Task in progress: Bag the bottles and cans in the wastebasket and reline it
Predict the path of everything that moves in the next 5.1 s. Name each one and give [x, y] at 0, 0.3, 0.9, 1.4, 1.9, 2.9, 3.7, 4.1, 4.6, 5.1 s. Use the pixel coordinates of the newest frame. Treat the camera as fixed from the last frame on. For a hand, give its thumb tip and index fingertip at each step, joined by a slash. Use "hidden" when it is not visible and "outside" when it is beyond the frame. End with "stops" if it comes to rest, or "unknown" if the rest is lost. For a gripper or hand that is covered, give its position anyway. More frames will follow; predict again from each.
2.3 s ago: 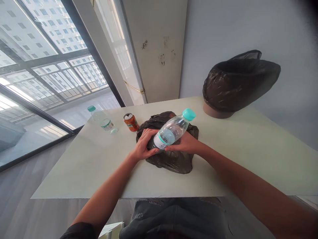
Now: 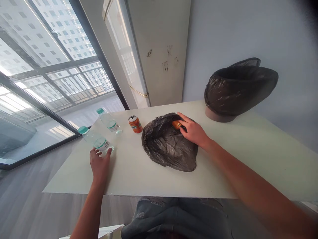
orange soda can: [177, 125] [180, 124] [180, 123] [181, 123] [182, 126] [182, 127] [165, 151] [149, 157] [122, 147] [125, 145]
black plastic trash bag: [169, 143] [170, 142] [169, 141] [172, 144] [176, 147] [186, 157] [186, 157] [186, 157] [177, 150] [177, 150]
left hand: [111, 149]/[98, 147] [111, 148]/[99, 147] [108, 148]/[92, 146] [101, 149]/[90, 151] [99, 150]/[90, 152] [100, 150]/[91, 151] [148, 161]/[143, 144] [149, 166]/[146, 154] [126, 152]/[120, 148] [120, 153]/[118, 152]
right hand: [181, 128]/[175, 124] [180, 126]/[178, 120] [177, 127]/[176, 119] [180, 123]/[182, 117] [180, 124]/[179, 117] [178, 135]/[181, 126] [172, 162]/[164, 137] [166, 169]/[157, 143] [183, 119]/[184, 122] [181, 127]/[178, 117]

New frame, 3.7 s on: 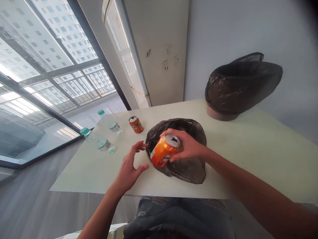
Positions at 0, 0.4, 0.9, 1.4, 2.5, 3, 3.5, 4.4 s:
orange soda can: [164, 151] [149, 156] [123, 147] [125, 145] stops
black plastic trash bag: [183, 159] [183, 159] [176, 150] [176, 150] [175, 137] [192, 143] [187, 144] [194, 158]
left hand: [147, 160]/[143, 144] [149, 165]/[146, 154] [127, 152]/[122, 148] [120, 153]/[118, 152] [176, 173]/[185, 174] [165, 130]/[159, 124] [159, 129]/[159, 129] [175, 146]/[171, 131]
right hand: [170, 162]/[163, 137] [165, 169]/[155, 143] [183, 118]/[184, 122] [181, 127]/[178, 117] [174, 132]/[175, 133] unknown

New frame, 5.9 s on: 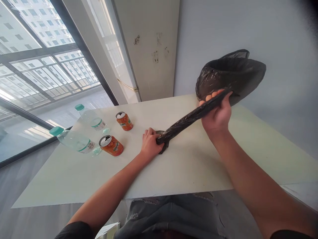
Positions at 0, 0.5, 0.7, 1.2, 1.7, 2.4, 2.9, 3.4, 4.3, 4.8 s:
black plastic trash bag: [190, 119] [176, 138] [172, 154] [168, 162] [168, 165] [168, 166] [166, 159] [170, 134] [189, 128] [188, 130]
left hand: [162, 142]/[162, 140] [151, 128]/[159, 125] [155, 130]/[164, 128] [173, 142]/[166, 145] [175, 145]/[165, 147] [177, 146]/[171, 156] [179, 147]/[179, 151] [178, 147]/[173, 157] [175, 157]/[171, 159] [172, 144]/[170, 154]
right hand: [229, 89]/[213, 95] [200, 98]/[194, 106] [170, 125]/[171, 128] [165, 134]/[163, 134] [166, 140]/[164, 136] [166, 136]/[163, 138] [168, 138]/[163, 143] [176, 130]/[166, 130] [213, 90]/[209, 107] [198, 99]/[203, 111]

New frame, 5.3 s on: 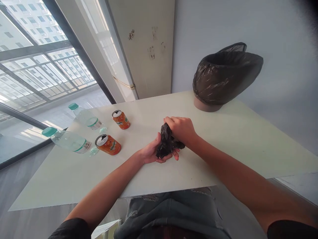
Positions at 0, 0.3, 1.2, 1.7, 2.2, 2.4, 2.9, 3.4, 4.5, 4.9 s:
black plastic trash bag: [166, 140] [169, 135] [172, 132] [165, 150] [164, 151] [161, 143] [159, 146] [165, 138] [170, 138] [169, 139]
left hand: [164, 134]/[178, 152] [169, 147]/[167, 148] [164, 152]/[167, 147] [157, 130]/[170, 134] [174, 145]/[173, 148] [172, 143]/[170, 147] stops
right hand: [171, 125]/[170, 127] [172, 117]/[173, 122] [180, 104]/[178, 110] [164, 122]/[165, 126] [163, 126]/[163, 127] [162, 122]/[164, 123] [155, 136]/[152, 141] [165, 114]/[167, 125] [174, 106]/[172, 119] [172, 109]/[171, 121]

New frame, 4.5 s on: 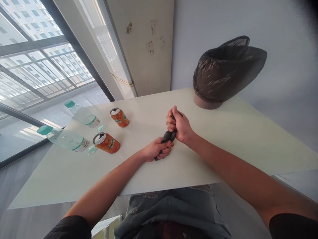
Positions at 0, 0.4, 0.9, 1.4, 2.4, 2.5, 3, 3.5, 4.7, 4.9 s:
black plastic trash bag: [169, 135] [168, 136] [167, 138] [166, 141] [171, 133] [172, 132] [166, 117] [163, 133] [162, 129] [163, 131]
left hand: [173, 142]/[168, 146] [173, 142]/[168, 146] [173, 144]/[167, 147] [172, 146]/[166, 148] [173, 140]/[167, 145] [173, 140]/[166, 146] [167, 133]/[165, 139] [160, 127]/[169, 136] [168, 137]/[167, 137] [169, 140]/[167, 141]
right hand: [173, 103]/[172, 116] [171, 106]/[170, 119] [164, 113]/[166, 125] [159, 118]/[163, 130] [178, 97]/[178, 111] [180, 96]/[179, 110] [159, 119]/[156, 123] [167, 122]/[161, 125] [168, 121]/[159, 116] [158, 129]/[159, 130]

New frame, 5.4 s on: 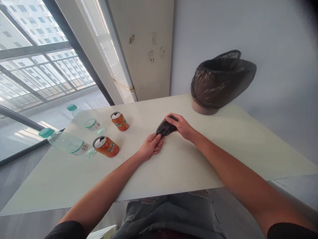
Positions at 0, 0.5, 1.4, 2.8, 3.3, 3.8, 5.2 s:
black plastic trash bag: [166, 127] [163, 123] [215, 122] [244, 132] [250, 131] [244, 130] [243, 132]
left hand: [163, 134]/[163, 139] [160, 131]/[160, 136] [161, 133]/[161, 139] [162, 135]/[161, 141] [162, 135]/[161, 141] [162, 135]/[161, 141] [163, 144]/[154, 148]
right hand: [165, 118]/[167, 122] [161, 124]/[161, 122] [221, 124]/[213, 125] [226, 129]/[233, 124] [228, 128]/[230, 121] [231, 127]/[234, 119] [233, 133]/[234, 122]

